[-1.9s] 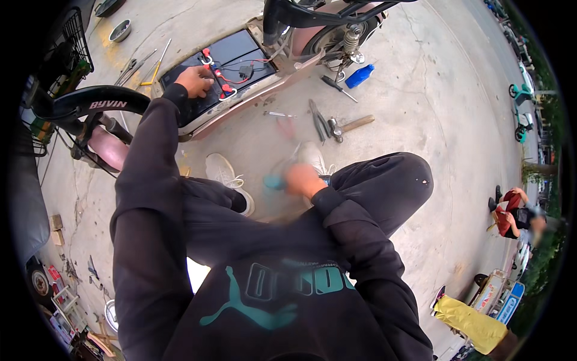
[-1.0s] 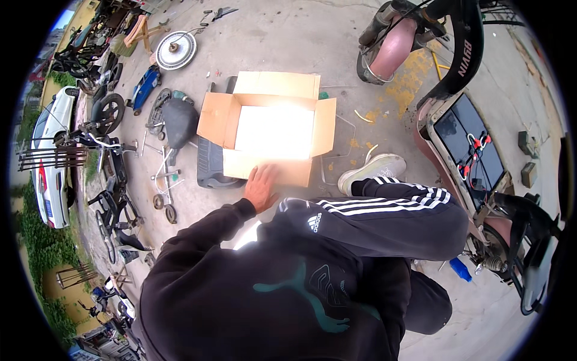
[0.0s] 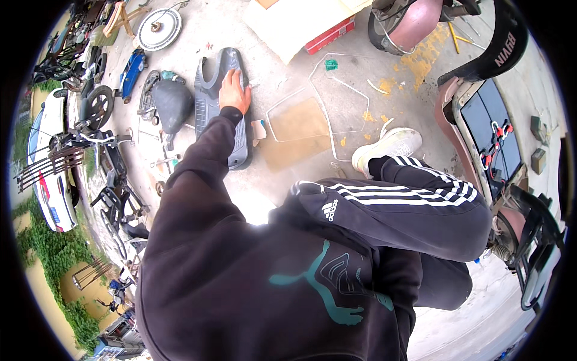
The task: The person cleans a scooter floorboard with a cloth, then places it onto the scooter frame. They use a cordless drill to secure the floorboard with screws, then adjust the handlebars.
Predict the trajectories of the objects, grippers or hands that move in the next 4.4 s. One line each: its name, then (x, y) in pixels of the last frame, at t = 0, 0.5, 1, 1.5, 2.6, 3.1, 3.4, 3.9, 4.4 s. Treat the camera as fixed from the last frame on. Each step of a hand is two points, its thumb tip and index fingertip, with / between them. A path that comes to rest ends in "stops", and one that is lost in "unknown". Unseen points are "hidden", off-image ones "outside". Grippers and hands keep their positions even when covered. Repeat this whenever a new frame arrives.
dark gray plastic scooter floorboard: (222, 108) (216, 122) (205, 104) (168, 75) (259, 51) (315, 21) (370, 167) outside (296, 18)
left hand: (249, 86)/(239, 70) (221, 167)/(231, 171) (191, 150)/(206, 147) (131, 87)/(142, 87) outside outside unknown
right hand: (377, 173)/(377, 167) (366, 167)/(362, 165) (360, 164)/(358, 162) (355, 163)/(355, 161) (361, 168)/(358, 163) (480, 170)/(498, 132) (411, 112)/(424, 72) (390, 32)/outside (391, 53)/(399, 39)

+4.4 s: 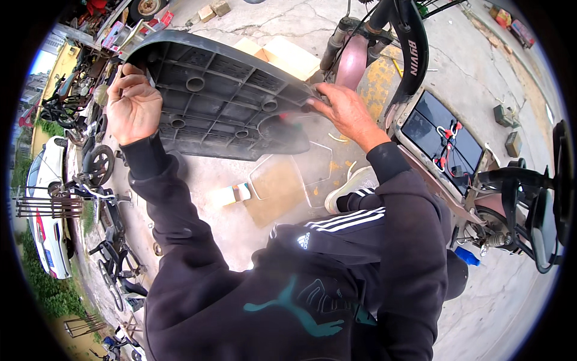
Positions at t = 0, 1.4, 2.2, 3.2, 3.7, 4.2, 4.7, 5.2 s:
dark gray plastic scooter floorboard: (225, 99) (305, 133) (251, 141) (256, 137) (248, 136) (265, 137) stops
thin brown rectangular sheet: (274, 192) (274, 192) (274, 192) (274, 192) (274, 192) (274, 192) (279, 202) (138, 149)
left hand: (118, 79)/(123, 67) (278, 100)/(289, 108) (249, 111)/(268, 111) (248, 116)/(261, 116) (236, 124)/(244, 125) (252, 130)/(264, 132) (262, 190)/(258, 187) (128, 155)/(123, 158)
right hand: (313, 103)/(320, 90) (320, 121)/(326, 119) (288, 92)/(297, 98) (287, 100)/(299, 102) (335, 116)/(339, 99) (324, 141)/(319, 134) stops

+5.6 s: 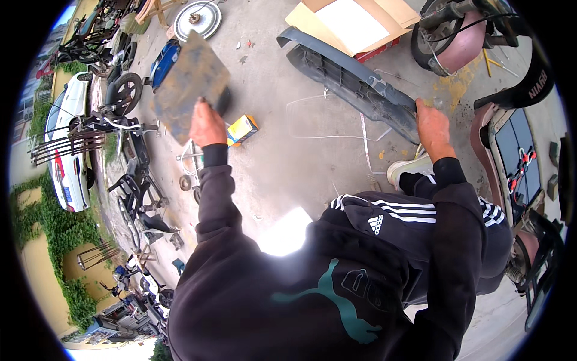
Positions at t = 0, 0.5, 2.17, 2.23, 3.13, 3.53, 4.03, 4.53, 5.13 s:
dark gray plastic scooter floorboard: (352, 83) (361, 88) (356, 83) (351, 81) (350, 112) (351, 95) (355, 98) (398, 120) (340, 75)
thin brown rectangular sheet: (191, 86) (274, 113) (192, 77) (226, 107) (295, 148) (289, 141) (267, 51) (554, 209) (516, 168)
left hand: (214, 119)/(211, 112) (295, 172)/(287, 167) (177, 91)/(169, 88) (222, 129)/(218, 127) (289, 152)/(280, 162) (279, 138)/(282, 147) (244, 71)/(239, 66) (549, 202)/(553, 213) (504, 189)/(506, 191)
right hand: (420, 113)/(421, 107) (423, 122)/(428, 116) (411, 121)/(412, 114) (410, 120)/(411, 114) (407, 140)/(407, 133) (405, 129)/(404, 128) (392, 120)/(393, 117) (397, 109)/(397, 106) (391, 114)/(393, 105)

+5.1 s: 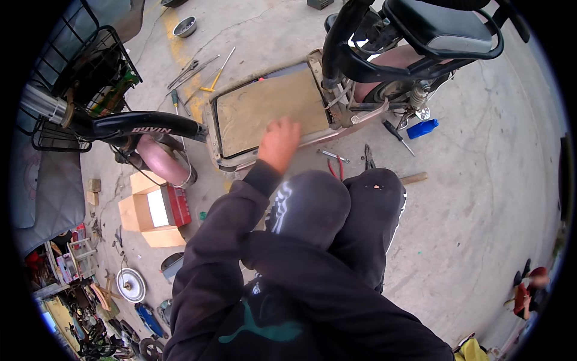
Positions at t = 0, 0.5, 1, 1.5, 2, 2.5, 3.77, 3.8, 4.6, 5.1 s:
dark gray plastic scooter floorboard: (173, 266) (180, 263) (186, 258) (203, 251) (152, 249) (136, 154) (237, 71) (236, 69) (230, 55) (193, 186)
thin brown rectangular sheet: (270, 111) (259, 107) (237, 119) (263, 136) stops
left hand: (287, 135)/(289, 131) (289, 135)/(290, 129) (285, 150)/(292, 128) (187, 276)/(171, 260) (174, 311)/(154, 287) (163, 221)/(184, 199) (232, 153)/(243, 149) (231, 152)/(243, 148) (213, 179)/(220, 161) (157, 291)/(149, 266)
right hand: (212, 235)/(208, 229) (217, 236)/(211, 229) (218, 234)/(210, 224) (207, 238)/(208, 235) (117, 266)/(120, 261) unknown

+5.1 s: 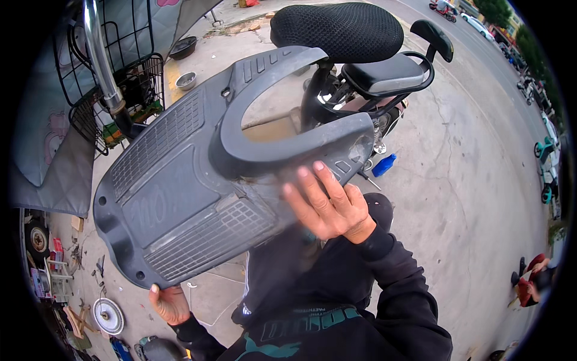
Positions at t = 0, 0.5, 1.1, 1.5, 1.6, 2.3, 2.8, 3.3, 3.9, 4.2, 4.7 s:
dark gray plastic scooter floorboard: (216, 176) (211, 175) (233, 129) (254, 136) (250, 141) (254, 147) (261, 148) (260, 151) (261, 148) (248, 150) (254, 151)
left hand: (152, 289)/(146, 266) (135, 243)/(137, 238) (163, 144)/(156, 132) (197, 164)/(191, 156) (202, 171)/(198, 166) (211, 173)/(203, 174) (211, 177)/(205, 180) (211, 179)/(199, 174) (267, 186)/(255, 165) (275, 178)/(259, 151) (275, 180)/(258, 159)
right hand: (303, 192)/(292, 183) (289, 163)/(279, 145) (308, 154)/(305, 136) (321, 153)/(318, 137) (323, 152)/(319, 137) (313, 146)/(325, 125) (321, 135)/(334, 118) (325, 139)/(344, 122) (267, 152)/(269, 133) (215, 123)/(216, 109) (213, 136)/(226, 134)

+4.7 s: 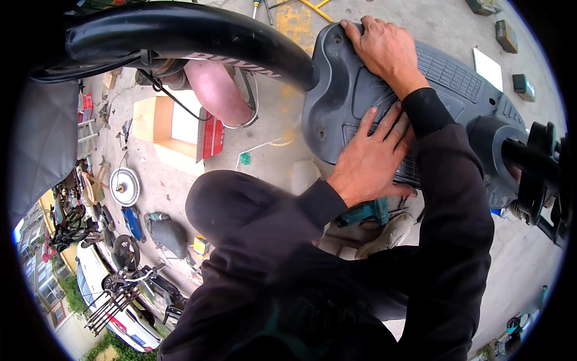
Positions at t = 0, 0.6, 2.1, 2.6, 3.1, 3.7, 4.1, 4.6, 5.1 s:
dark gray plastic scooter floorboard: (410, 108) (429, 117) (432, 123) (429, 121) (431, 124) (433, 124) (425, 120) (433, 126) (447, 135)
left hand: (412, 188)/(409, 129) (402, 166)/(406, 120) (488, 91)/(475, 73) (483, 91)/(469, 73) (484, 89)/(471, 74) (485, 87)/(471, 73) (484, 80)/(476, 63) (456, 105)/(465, 95) (405, 173)/(431, 136)
right hand: (346, 25)/(368, 30) (389, 56)/(413, 36) (507, 191)/(503, 186) (503, 191)/(501, 185) (505, 192)/(502, 186) (504, 191)/(503, 190) (497, 229)/(491, 221) (498, 281)/(503, 256) (454, 195)/(459, 184)

